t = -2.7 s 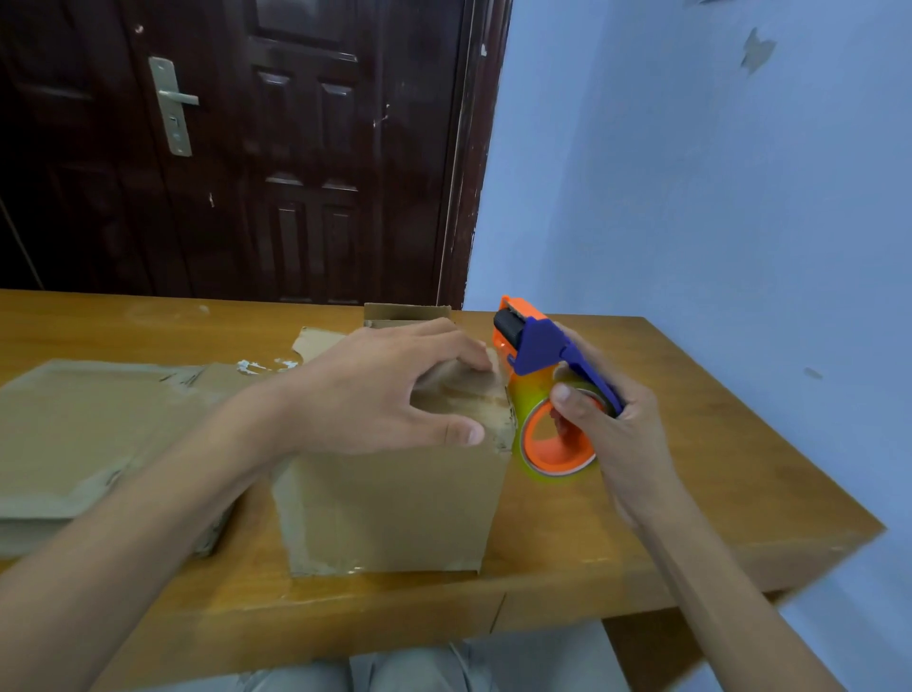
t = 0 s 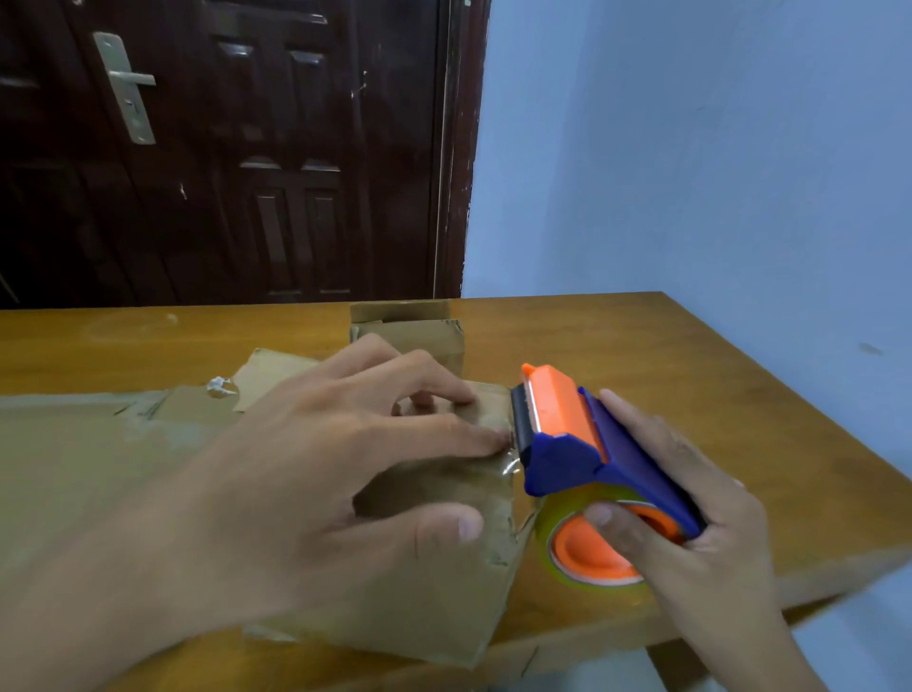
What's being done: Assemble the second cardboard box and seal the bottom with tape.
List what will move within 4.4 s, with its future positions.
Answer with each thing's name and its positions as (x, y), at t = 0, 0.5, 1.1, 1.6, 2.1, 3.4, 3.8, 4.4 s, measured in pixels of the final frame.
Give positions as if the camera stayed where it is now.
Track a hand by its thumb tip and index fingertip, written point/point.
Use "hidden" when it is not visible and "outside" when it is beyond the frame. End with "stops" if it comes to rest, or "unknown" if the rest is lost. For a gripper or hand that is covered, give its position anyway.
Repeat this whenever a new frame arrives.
large brown cardboard box: (399, 528) (396, 523) (383, 528) (359, 524) (343, 510) (365, 518) (358, 518) (355, 521)
blue and orange tape dispenser: (591, 474) (600, 477) (599, 458) (594, 464) (599, 495) (564, 469) (566, 463) (561, 461)
left hand: (497, 512)/(514, 440) (574, 569)/(522, 460) (541, 446)/(522, 357) (548, 476)/(515, 414) (489, 450)/(499, 381) (430, 356)/(479, 364) (503, 352)/(498, 402) (490, 392)/(486, 435)
right hand: (594, 508)/(611, 389) (589, 510)/(602, 397) (588, 481)/(600, 380) (579, 491)/(592, 387) (603, 524)/(609, 431) (566, 485)/(593, 400) (579, 482)/(590, 394) (571, 478)/(594, 390)

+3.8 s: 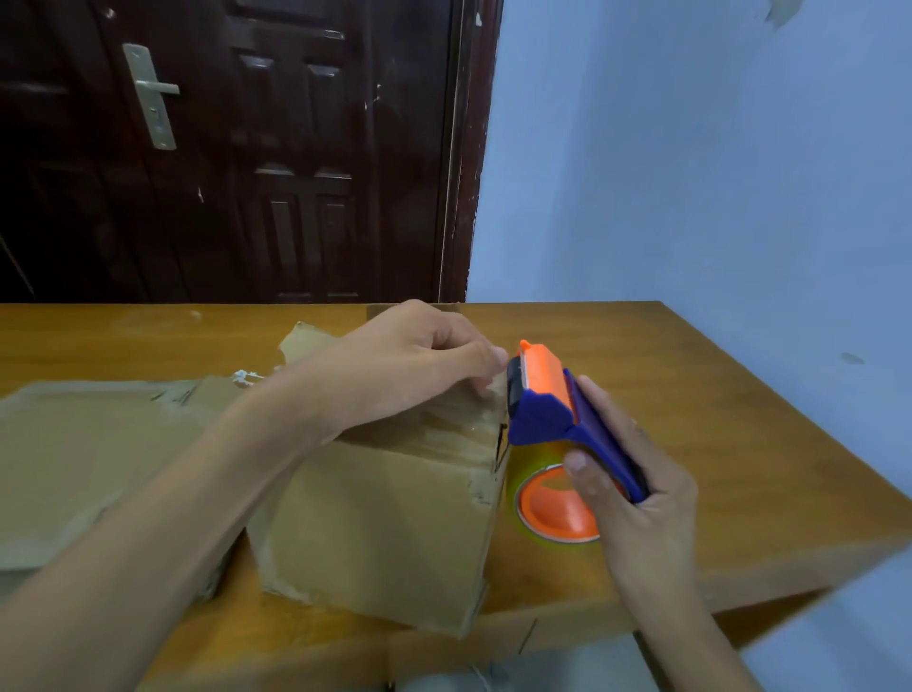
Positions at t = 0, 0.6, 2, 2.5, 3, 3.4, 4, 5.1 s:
large brown cardboard box: (382, 485) (380, 487) (389, 475) (407, 482) (404, 479) (396, 479) (407, 484) (405, 496)
blue and orange tape dispenser: (563, 442) (558, 439) (553, 455) (553, 459) (553, 466) (550, 468) (541, 513) (551, 468)
left hand: (510, 345)/(505, 389) (498, 380)/(494, 416) (488, 396)/(446, 408) (509, 402)/(504, 415) (499, 530)/(481, 407) (506, 514)/(466, 401) (517, 541)/(482, 410) (498, 444)/(521, 361)
right hand: (574, 458)/(585, 384) (567, 454)/(588, 378) (547, 492)/(583, 422) (551, 496)/(582, 417) (549, 495)/(582, 419) (562, 495)/(586, 419) (547, 532)/(566, 455) (520, 491)/(537, 378)

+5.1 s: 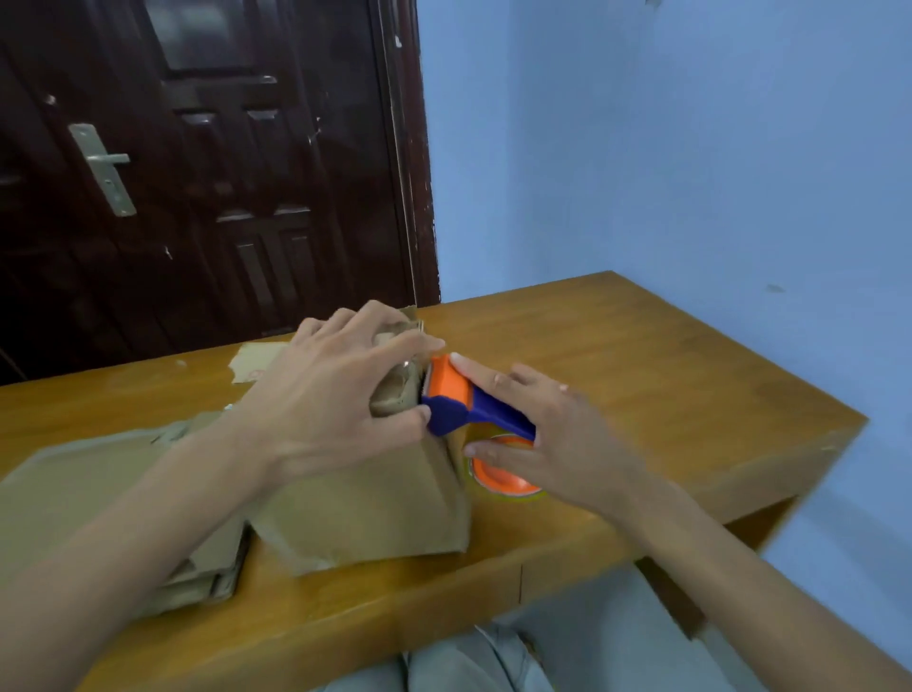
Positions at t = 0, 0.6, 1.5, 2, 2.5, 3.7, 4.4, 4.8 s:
large brown cardboard box: (363, 464) (406, 470) (415, 475) (356, 464) (358, 488) (393, 498) (398, 507) (418, 517)
blue and orange tape dispenser: (484, 421) (390, 377) (478, 361) (505, 362) (487, 358) hidden hidden hidden
left hand: (429, 407)/(447, 338) (297, 441)/(309, 382) (297, 437)/(324, 386) (213, 432)/(264, 382) (228, 445)/(282, 404) (272, 464)/(296, 405) (274, 452)/(320, 417) (412, 478)/(399, 421)
right hand: (464, 445)/(460, 350) (356, 406)/(274, 363) (474, 413)/(422, 389) (488, 387)/(408, 333) (473, 369)/(405, 328) unknown

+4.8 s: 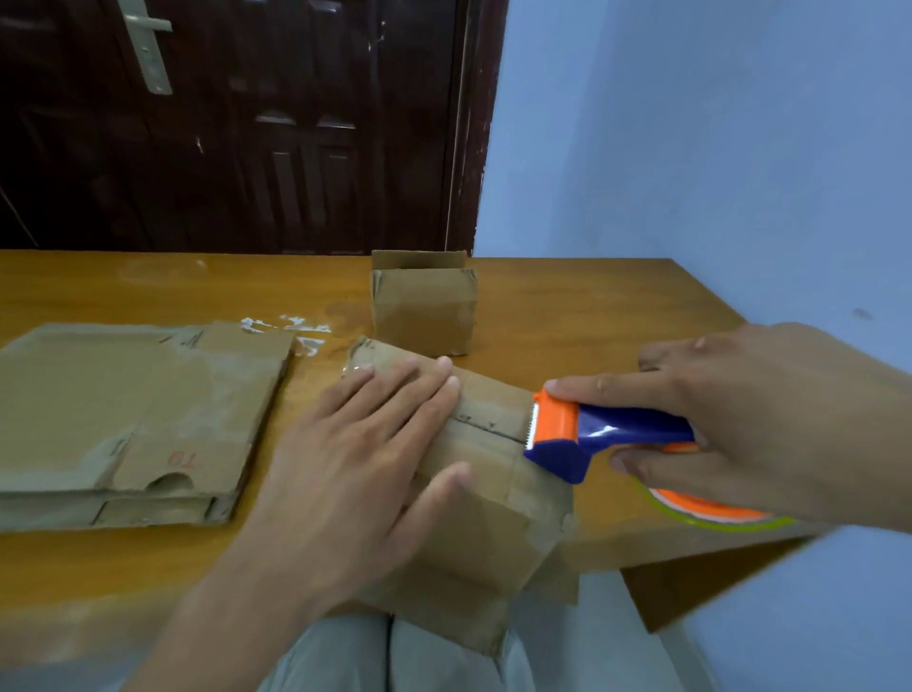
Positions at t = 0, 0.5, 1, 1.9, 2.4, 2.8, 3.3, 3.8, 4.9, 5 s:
large brown cardboard box: (459, 492) (448, 478) (412, 446) (410, 442) (401, 443) (398, 449) (401, 447) (398, 446) (386, 436) (388, 434)
blue and orange tape dispenser: hidden (669, 441) (609, 440) (595, 423) (592, 436) (581, 423) (584, 430) (582, 409) (598, 408) (598, 408)
left hand: (463, 450)/(450, 380) (455, 483)/(421, 375) (417, 433)/(418, 342) (462, 442)/(449, 350) (463, 441)/(450, 353) (465, 442)/(464, 355) (464, 445)/(464, 356) (474, 430)/(458, 348) (362, 418)/(331, 358) (350, 434)/(337, 362)

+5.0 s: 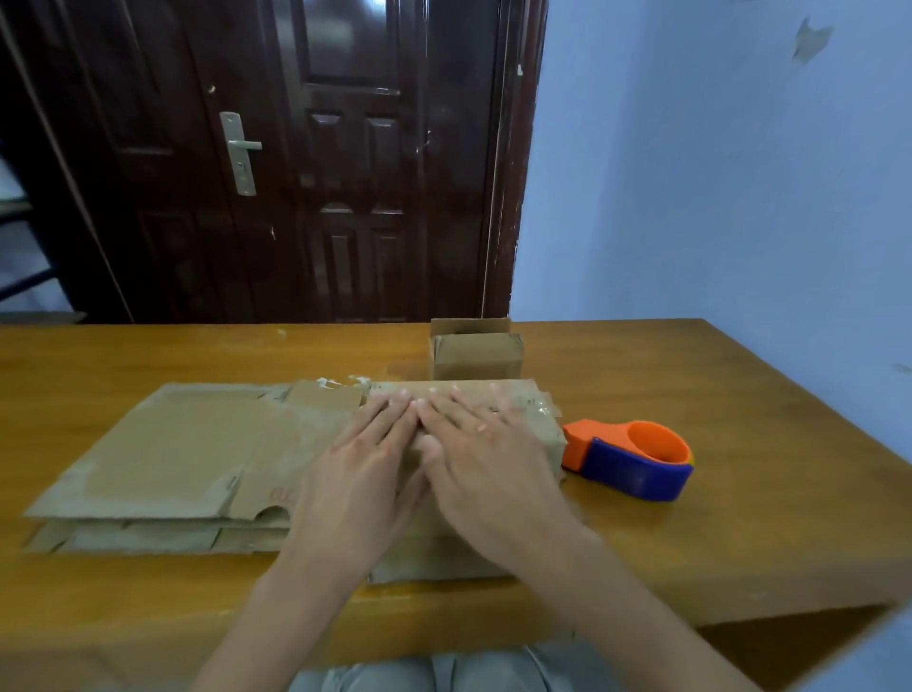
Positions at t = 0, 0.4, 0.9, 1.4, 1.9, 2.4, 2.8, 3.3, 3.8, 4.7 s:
large brown cardboard box: (453, 474) (460, 471) (462, 473) (478, 466) (465, 465) (472, 477) stops
left hand: (420, 474)/(408, 413) (449, 451)/(413, 402) (455, 437)/(412, 418) (516, 444)/(483, 397) (519, 452)/(483, 399) (501, 444)/(488, 396) (392, 410)/(367, 364) (374, 426)/(354, 393) (378, 436)/(358, 398) (441, 393)/(373, 374)
right hand: (432, 428)/(426, 395) (526, 419)/(505, 404) (516, 423)/(502, 399) (559, 415)/(550, 378) (552, 421)/(558, 387) (560, 425)/(552, 394) (563, 421)/(545, 390) (568, 428)/(550, 397) (569, 428)/(550, 397) (473, 394)/(540, 383)

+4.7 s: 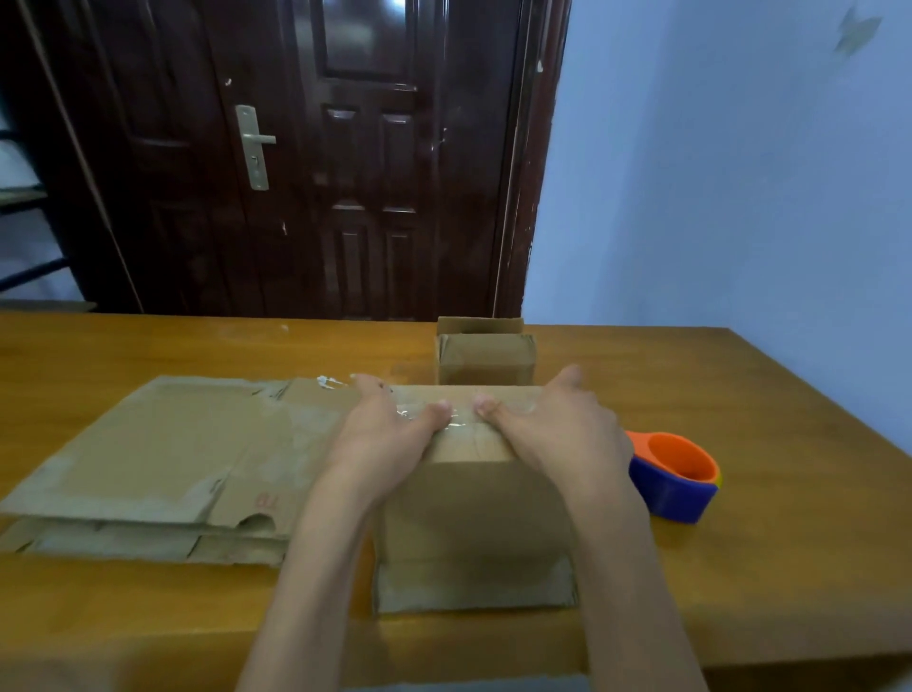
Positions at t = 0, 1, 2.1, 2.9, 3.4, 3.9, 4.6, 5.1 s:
large brown cardboard box: (470, 488) (476, 492) (455, 476) (473, 474) (470, 475) (466, 483) stops
blue and orange tape dispenser: (667, 474) (667, 474) (667, 474) (630, 465) (647, 463) (609, 434) (585, 424) (587, 445)
left hand: (445, 395)/(373, 372) (380, 390)/(387, 370) (456, 405)/(448, 365) (455, 393)/(452, 413) (472, 448)/(457, 426) (447, 381)/(474, 409) (476, 409)/(504, 420) (471, 423)/(478, 445)
right hand: (480, 398)/(554, 388) (568, 392)/(542, 380) (454, 465)/(517, 412) (623, 473)/(643, 435) (658, 456)/(628, 419) (610, 395)/(568, 393) (587, 380)/(543, 383) (568, 401)/(541, 401)

